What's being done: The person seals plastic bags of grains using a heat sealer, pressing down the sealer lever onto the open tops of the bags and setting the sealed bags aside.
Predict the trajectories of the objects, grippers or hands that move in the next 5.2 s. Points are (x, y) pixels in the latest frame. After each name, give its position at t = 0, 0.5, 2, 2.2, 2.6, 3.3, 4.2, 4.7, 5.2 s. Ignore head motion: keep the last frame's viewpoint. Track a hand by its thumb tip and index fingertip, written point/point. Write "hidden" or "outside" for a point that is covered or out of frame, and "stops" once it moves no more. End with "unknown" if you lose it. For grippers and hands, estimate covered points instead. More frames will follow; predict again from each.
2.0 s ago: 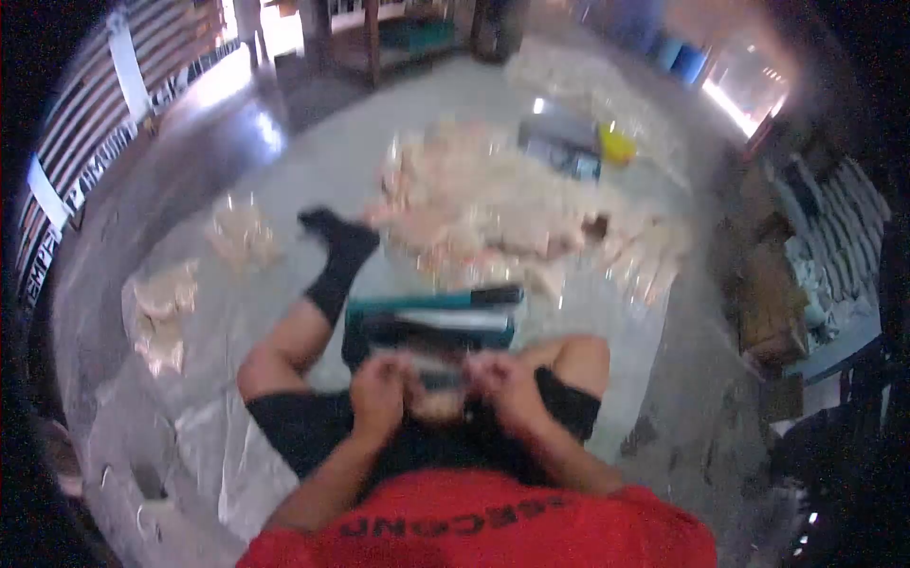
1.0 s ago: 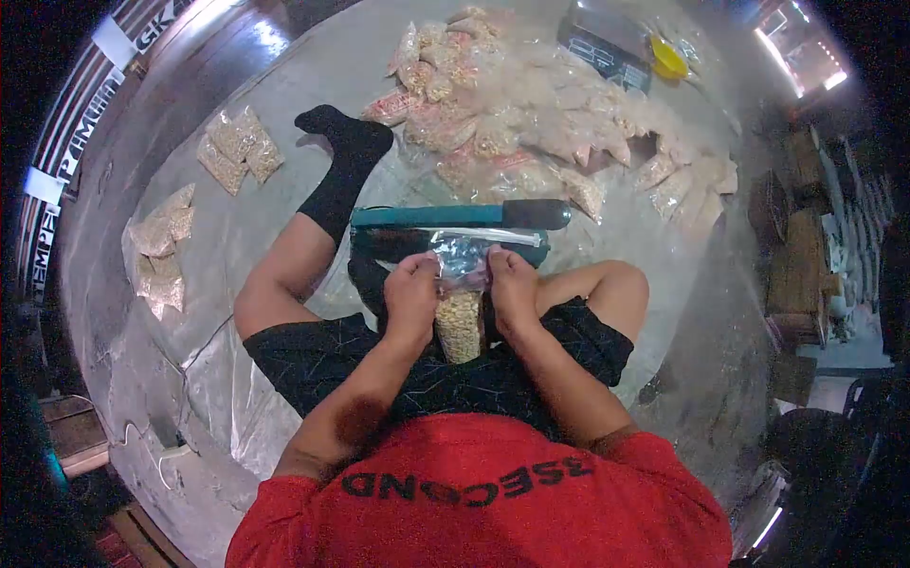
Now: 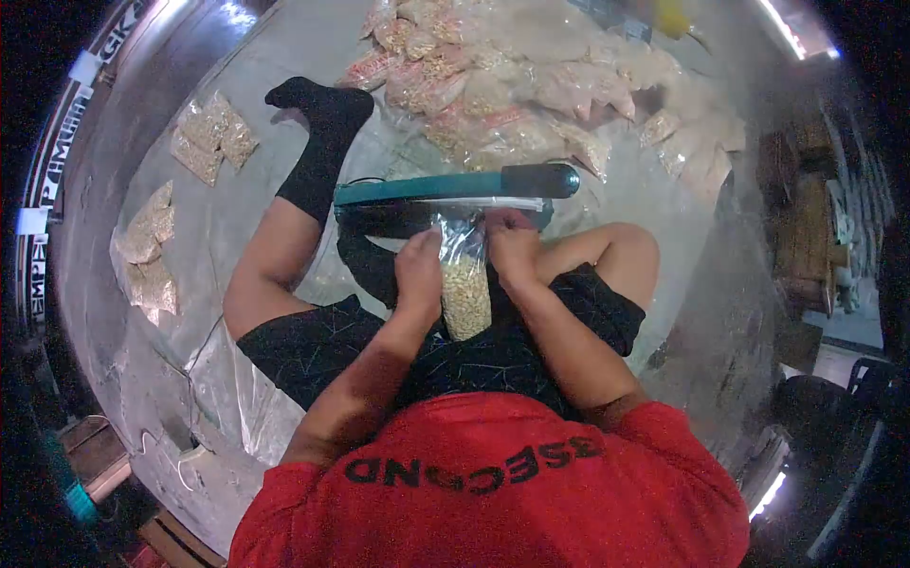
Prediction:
clear plastic bag of grains: (465, 287) (468, 285) (459, 273) (455, 262) (446, 237) (445, 247) (457, 284) (467, 310) (333, 350)
teal heat sealer with lever: (455, 185) (455, 185) (441, 191) (437, 192) (429, 198) (429, 199) (446, 183) stops
left hand: (438, 229)/(448, 231) (438, 224)/(446, 226) (435, 224)/(444, 222) (434, 222)/(444, 225) (432, 217)/(443, 223) (434, 221)/(445, 224) (436, 219)/(447, 222) (449, 252)/(461, 259) (272, 337)/(310, 291)
right hand: (489, 213)/(488, 214) (488, 210)/(488, 219) (513, 177)/(521, 173) (513, 177)/(516, 170) (509, 177)/(513, 171) (510, 181)/(512, 172) (517, 196)/(551, 163) (477, 339)/(488, 289) (421, 353)/(422, 341)

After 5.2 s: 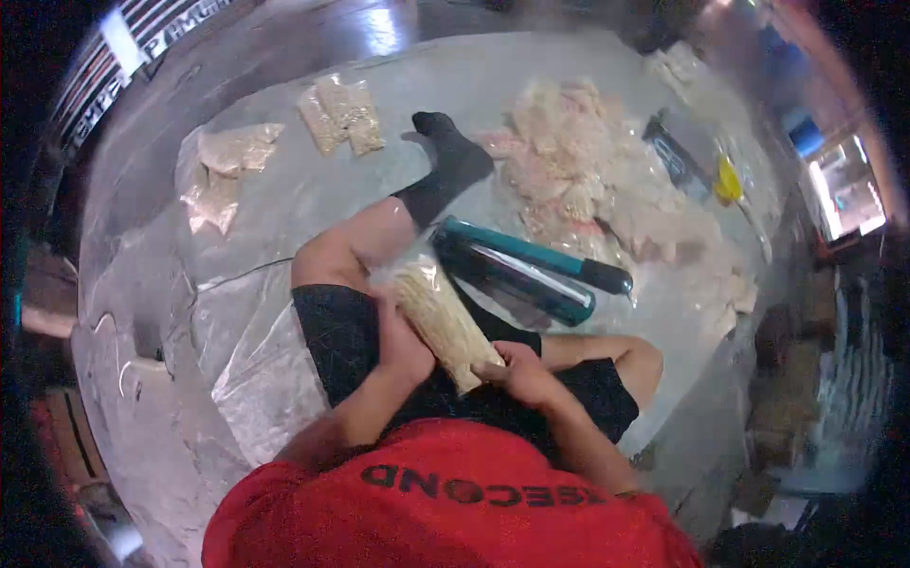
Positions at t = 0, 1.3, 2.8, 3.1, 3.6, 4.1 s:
clear plastic bag of grains: (441, 321) (336, 101) stops
left hand: (378, 291)/(425, 275) (379, 96)/(374, 97) (520, 324)/(495, 329) (520, 324)/(495, 327) stops
right hand: (475, 369)/(475, 362) (556, 381)/(564, 369) (550, 448)/(526, 447) (586, 432)/(562, 430) (609, 422)/(588, 419) (617, 400)/(601, 397)

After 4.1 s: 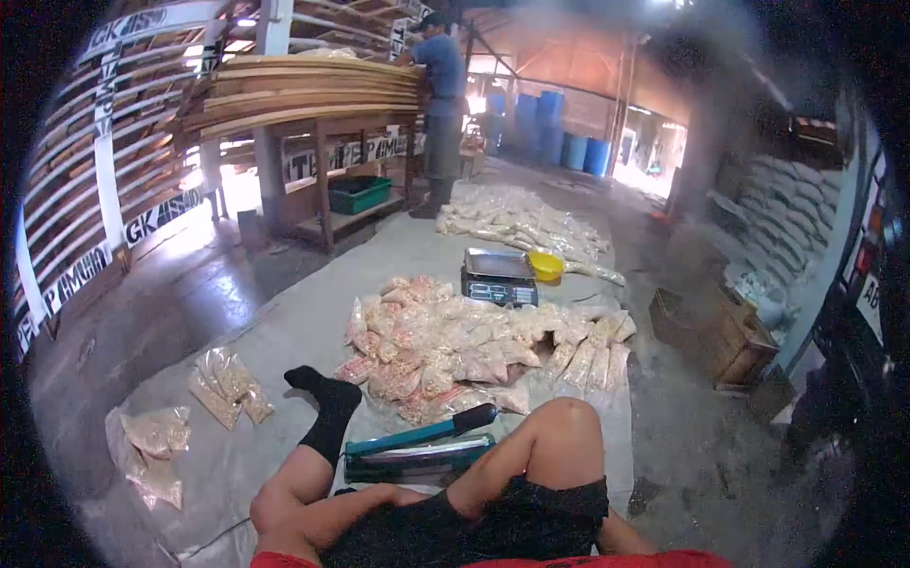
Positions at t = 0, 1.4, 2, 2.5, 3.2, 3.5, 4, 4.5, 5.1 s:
clear plastic bag of grains: (617, 366) (617, 366) (619, 351) (597, 342) (441, 498) (445, 496) (446, 496) (443, 491) (442, 481)
left hand: (439, 486)/(428, 496) (454, 516)/(439, 494) (451, 516)/(434, 492) (504, 496)/(495, 482) (444, 502)/(441, 499) (436, 495)/(432, 497) (423, 490)/(423, 489) (414, 474)/(415, 475) (416, 464)/(421, 465)
right hand: (548, 479)/(539, 488) (596, 421)/(590, 427) (617, 372)/(615, 380) (619, 328)/(613, 334) (464, 503)/(454, 499) (465, 491)/(461, 482) (466, 486)/(466, 485) (464, 466)/(460, 469) (459, 450)/(453, 459)

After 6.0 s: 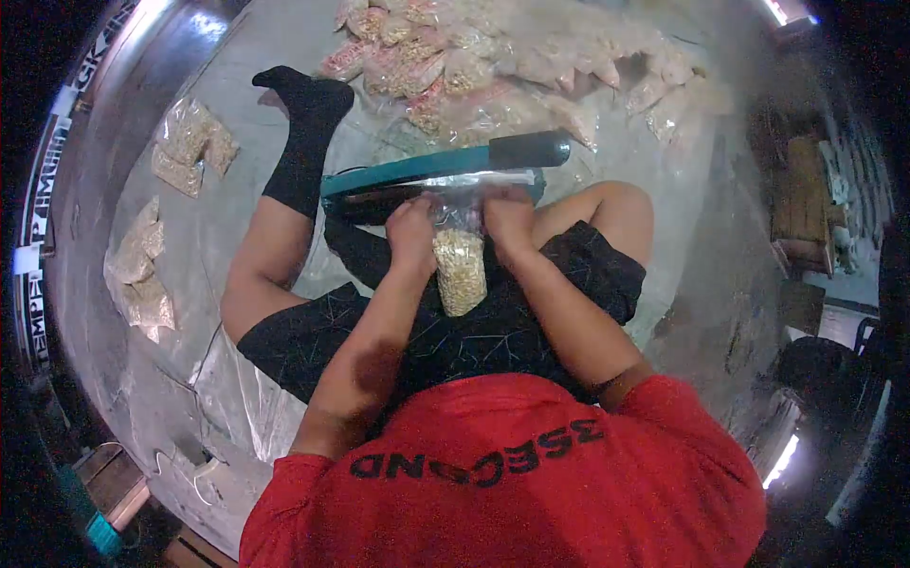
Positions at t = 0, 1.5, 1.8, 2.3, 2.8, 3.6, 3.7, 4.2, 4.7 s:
clear plastic bag of grains: (459, 264) (482, 285) (485, 288) (485, 285) (477, 270) (480, 256) (495, 252) (436, 299) (336, 207)
teal heat sealer with lever: (445, 162) (420, 175) (414, 175) (414, 175) (423, 172) (435, 162) stops
left hand: (426, 195)/(436, 197) (429, 200)/(437, 199) (426, 198)/(435, 197) (423, 192)/(433, 195) (426, 193)/(436, 198) (443, 208)/(453, 209) (456, 240)/(459, 237) (335, 292)/(374, 273) (231, 217)/(232, 203)
right hand: (485, 185)/(487, 190) (498, 144)/(502, 141) (499, 145)/(502, 136) (498, 145)/(501, 138) (499, 146)/(506, 141) (472, 306)/(492, 257) (470, 323)/(475, 271) (404, 359)/(407, 348) (495, 326)/(492, 316)

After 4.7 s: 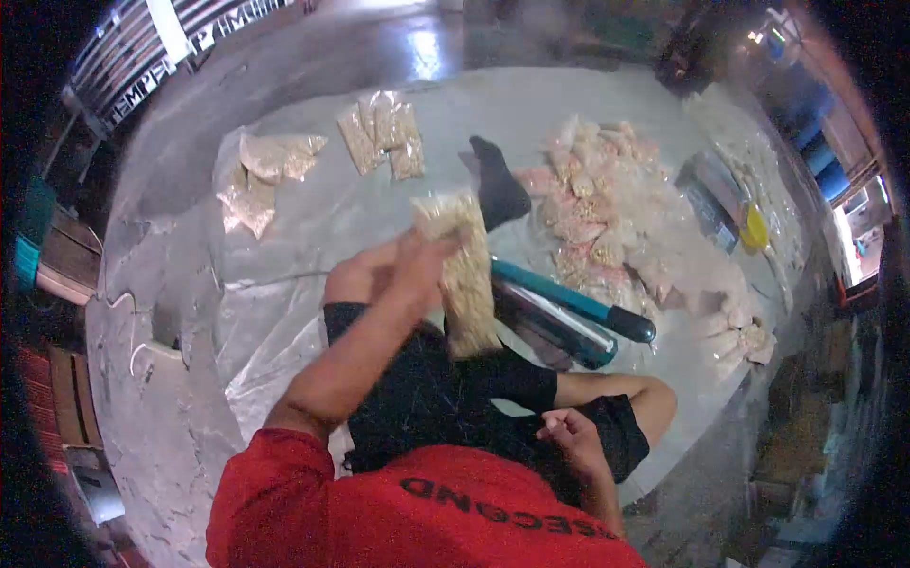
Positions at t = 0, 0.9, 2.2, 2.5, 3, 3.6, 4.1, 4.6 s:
clear plastic bag of grains: (464, 277) (394, 133) stops
clear plastic bag of grains: hidden (747, 371) (584, 407) (529, 405) (545, 413) (545, 394) (546, 392) (552, 382)
left hand: (465, 228)/(462, 219) (432, 305)/(439, 255) (553, 445)/(568, 401) (538, 410)/(540, 393) (543, 404)/(544, 397) (543, 358)/(545, 361) (547, 367)/(545, 358) (558, 349)/(553, 359)
right hand: (546, 424)/(546, 418) (704, 355)/(700, 347) (636, 414)/(628, 405) (567, 399)/(553, 394) (597, 409)/(585, 398) (590, 385)/(584, 378) (600, 376)/(593, 370) (613, 357)/(603, 364)

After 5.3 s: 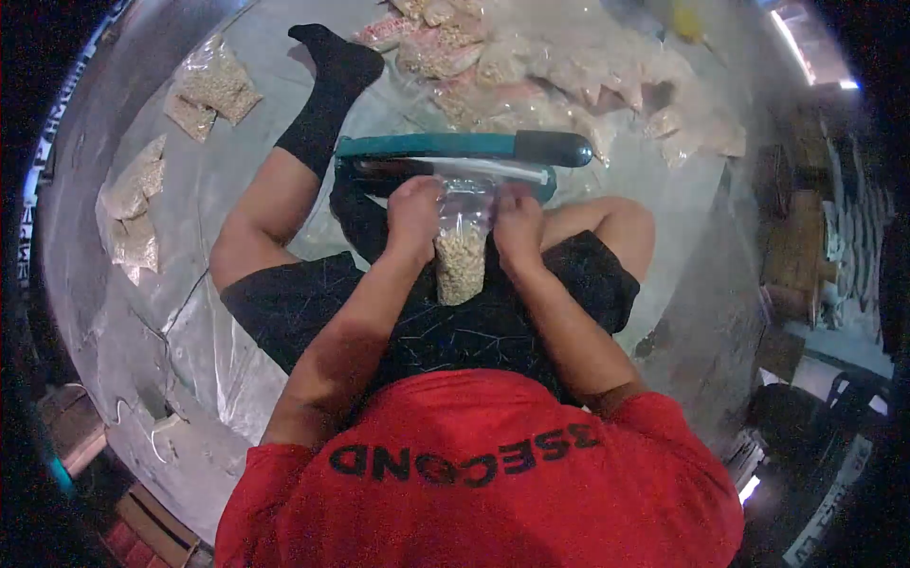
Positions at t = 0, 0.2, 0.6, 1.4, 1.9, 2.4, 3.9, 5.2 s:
clear plastic bag of grains: (461, 251) (462, 247) (463, 246) (464, 246) (463, 245) (465, 232) (463, 243) (178, 64)
teal heat sealer with lever: (462, 145) (462, 145) (462, 145) (462, 145) (450, 154) (443, 161) (452, 149) (452, 146)
left hand: (438, 182)/(447, 179) (444, 181)/(451, 179) (450, 175)/(455, 182) (447, 176)/(447, 181) (445, 178)/(445, 185) (445, 178)/(446, 182) (447, 171)/(447, 180) (162, 66)/(141, 70)
right hand: (502, 190)/(495, 194) (505, 185)/(498, 190) (506, 183)/(505, 190) (533, 189)/(532, 193) (523, 131)/(534, 131) (521, 135)/(527, 135) (524, 127)/(540, 121) (613, 133)/(616, 135)

